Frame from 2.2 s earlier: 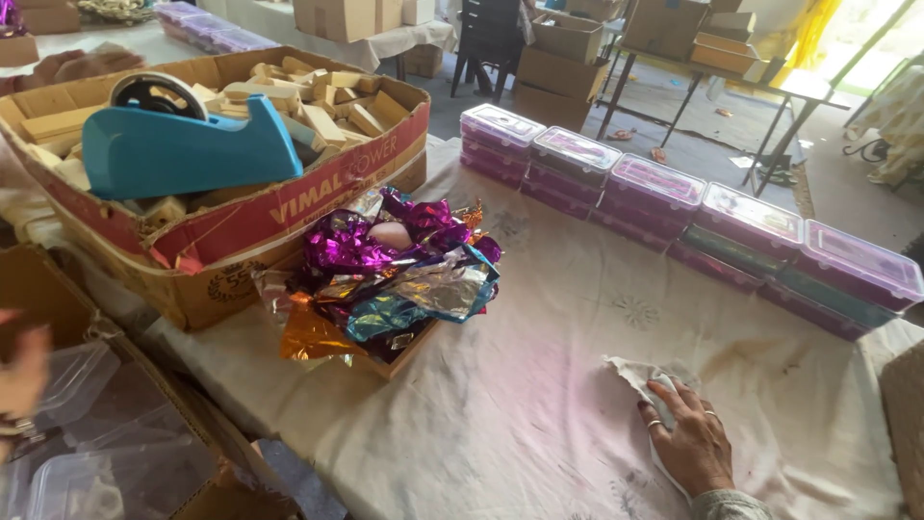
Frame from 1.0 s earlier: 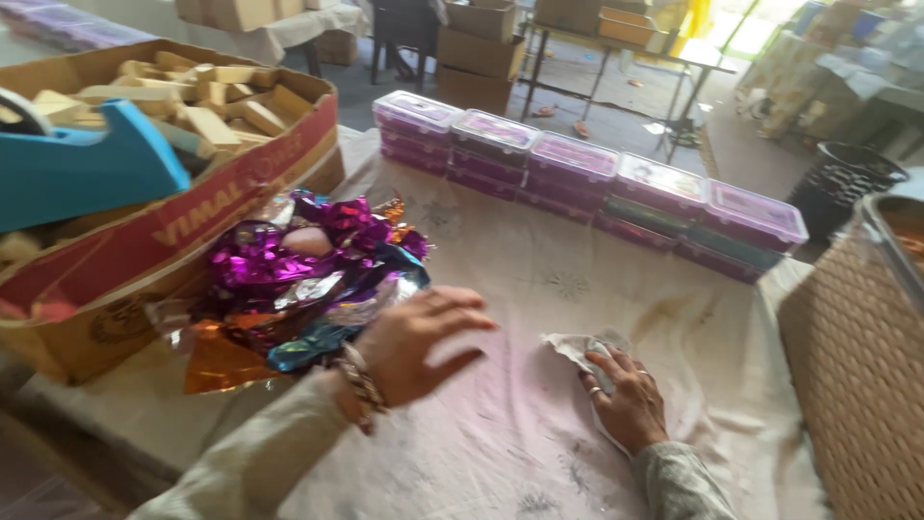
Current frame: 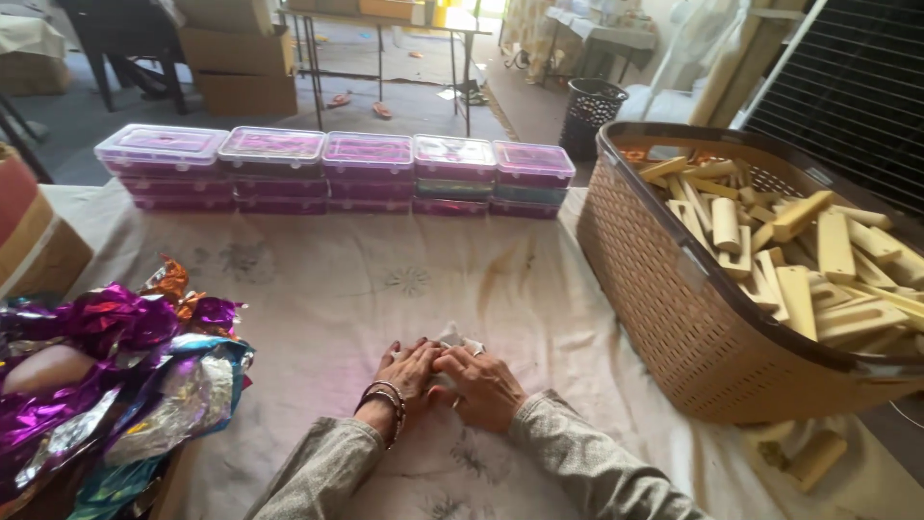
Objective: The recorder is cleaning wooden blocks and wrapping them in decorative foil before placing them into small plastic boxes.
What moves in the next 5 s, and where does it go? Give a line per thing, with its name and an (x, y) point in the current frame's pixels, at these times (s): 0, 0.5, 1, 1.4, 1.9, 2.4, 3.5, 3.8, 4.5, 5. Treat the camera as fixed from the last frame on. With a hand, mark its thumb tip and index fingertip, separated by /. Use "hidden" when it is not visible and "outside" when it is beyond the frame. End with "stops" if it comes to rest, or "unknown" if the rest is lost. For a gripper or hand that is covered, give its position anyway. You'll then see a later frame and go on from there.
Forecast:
white wiping cloth: (453, 351) (478, 383) stops
bunch of grooved wooden blocks: hidden hidden (806, 286) (747, 258) (773, 245) (583, 334) (640, 368) stops
right hand: (437, 389)/(439, 361) (847, 254)/(864, 230) (816, 257)/(892, 230) (743, 226)/(743, 228) (742, 244)/(763, 197) (584, 363)/(585, 311) (770, 271)/(742, 245) (775, 222)/(801, 213) (729, 259)/(724, 233) (730, 252)/(725, 245)

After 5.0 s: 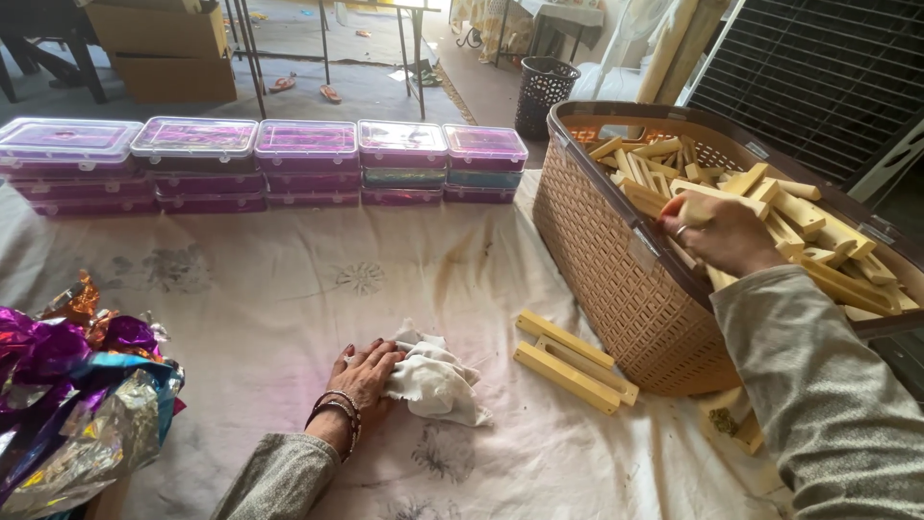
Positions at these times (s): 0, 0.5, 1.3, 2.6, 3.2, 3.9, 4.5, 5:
grooved wooden block: hidden (689, 187) (707, 159) (563, 360) stops
long slotted wooden block: hidden hidden hidden hidden hidden (733, 259) (769, 236) (603, 308)
rounded wooden block: hidden hidden hidden (720, 272) (884, 182) hidden hidden hidden
right hand: (669, 233)/(664, 226) (681, 201)/(681, 174) (671, 165)/(684, 152) (728, 252)/(716, 243) (841, 187)/(855, 177) (734, 239)/(744, 211) (757, 204)/(769, 175) (544, 296)/(515, 278)

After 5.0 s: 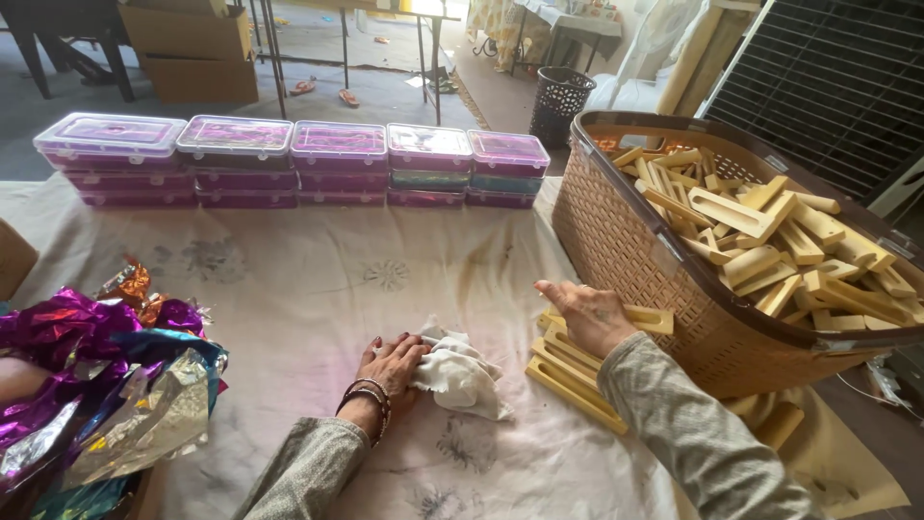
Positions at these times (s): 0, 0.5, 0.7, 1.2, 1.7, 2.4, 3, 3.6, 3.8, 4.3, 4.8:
long slotted wooden block: (628, 318) (571, 318) (573, 317) (597, 336) stops
rounded wooden block: hidden hidden hidden hidden hidden hidden (799, 218) (881, 187) (839, 156) (780, 201) hidden
right hand: (570, 303)/(542, 284) (570, 323)/(567, 300) (566, 330)/(566, 304) (762, 226)/(765, 212) (768, 270)/(778, 247) (769, 248)/(777, 229) (817, 234)/(827, 214) (881, 209)/(909, 199) (828, 213)/(837, 177) (771, 246)/(756, 218) (782, 258)/(776, 242)

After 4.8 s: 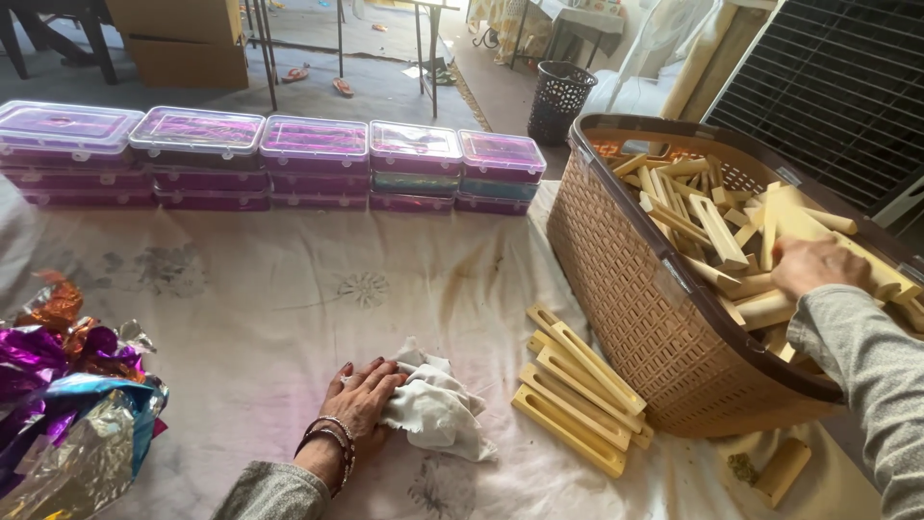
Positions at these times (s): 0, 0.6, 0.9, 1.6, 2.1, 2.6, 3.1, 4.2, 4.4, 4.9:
grooved wooden block: hidden hidden hidden hidden hidden (796, 216) (887, 129) (468, 344) (468, 344) (432, 353)
grooved wooden block: hidden hidden hidden hidden hidden hidden (856, 181) (447, 356) stops
left hand: (382, 427)/(401, 376) (383, 425)/(403, 374) (386, 424)/(405, 374) (387, 421)/(404, 373) (386, 422)/(406, 372) (390, 417)/(407, 370) (394, 413)/(408, 367) (391, 411)/(405, 364) (391, 413)/(404, 364) (406, 395)/(391, 336)
right hand: (789, 275)/(782, 257) (764, 259)/(783, 249) (764, 257)/(778, 254) (767, 266)/(759, 245) (770, 261)/(771, 251) (780, 254)/(792, 253) (851, 204)/(852, 209) (500, 409)/(492, 380) (524, 383)/(521, 360) (422, 360)/(413, 330)

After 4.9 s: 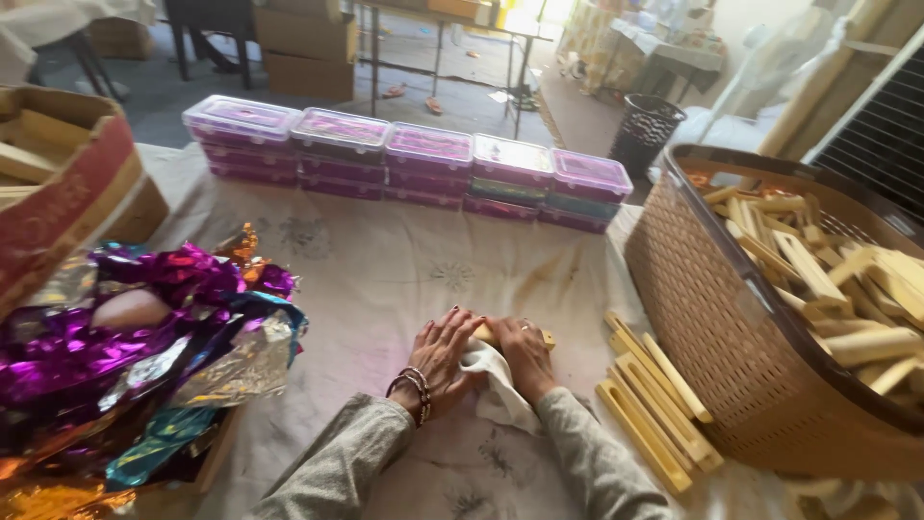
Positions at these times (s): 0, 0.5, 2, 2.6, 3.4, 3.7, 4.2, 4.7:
white wiping cloth: (500, 384) (500, 384) (488, 299) (542, 296) (513, 295) (476, 314) (439, 325) (510, 317)
grooved wooden block: (513, 335) (491, 335) (476, 344) (489, 336) (480, 340) (477, 345) (498, 336) (442, 307)
left hand: (482, 372)/(475, 317) (471, 372)/(464, 321) (457, 361)/(463, 343) (455, 343)/(458, 330) (453, 339)/(456, 337) (459, 363)/(463, 339) (456, 337)/(453, 341) (428, 319)/(426, 314)
right hand: (498, 345)/(493, 317) (480, 347)/(473, 323) (507, 321)/(510, 305) (553, 309)/(554, 308) (522, 328)/(521, 311) (494, 333)/(498, 328) (474, 337)/(481, 322) (533, 312)/(542, 318)

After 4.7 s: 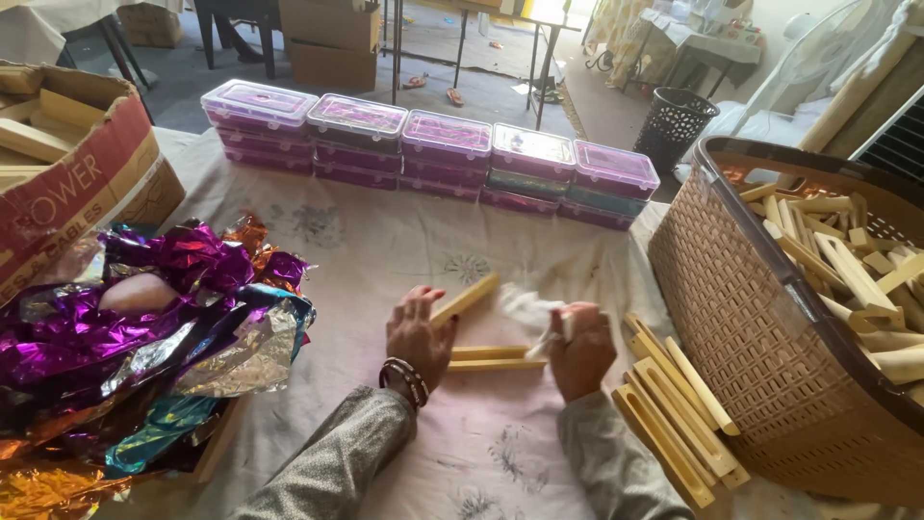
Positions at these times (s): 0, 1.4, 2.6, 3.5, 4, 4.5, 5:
white wiping cloth: (531, 313) (480, 337) (478, 342) (548, 315) (517, 320) (484, 340) (545, 318)
grooved wooden block: (462, 300) (444, 291) stops
grooved wooden block: (494, 357) (511, 347) (517, 334) (494, 336) (487, 343) (519, 342) (434, 272)
left hand: (447, 312)/(445, 307) (471, 364)/(457, 344) (462, 363)/(449, 335) (471, 352)/(462, 336) (468, 353)/(465, 331) (473, 370)/(466, 335) (425, 303)/(402, 287)
right hand: (557, 309)/(565, 316) (482, 356)/(484, 322) (482, 360)/(479, 337) (554, 326)/(548, 306) (521, 334)/(519, 316) (506, 352)/(489, 330) (561, 331)/(559, 311)

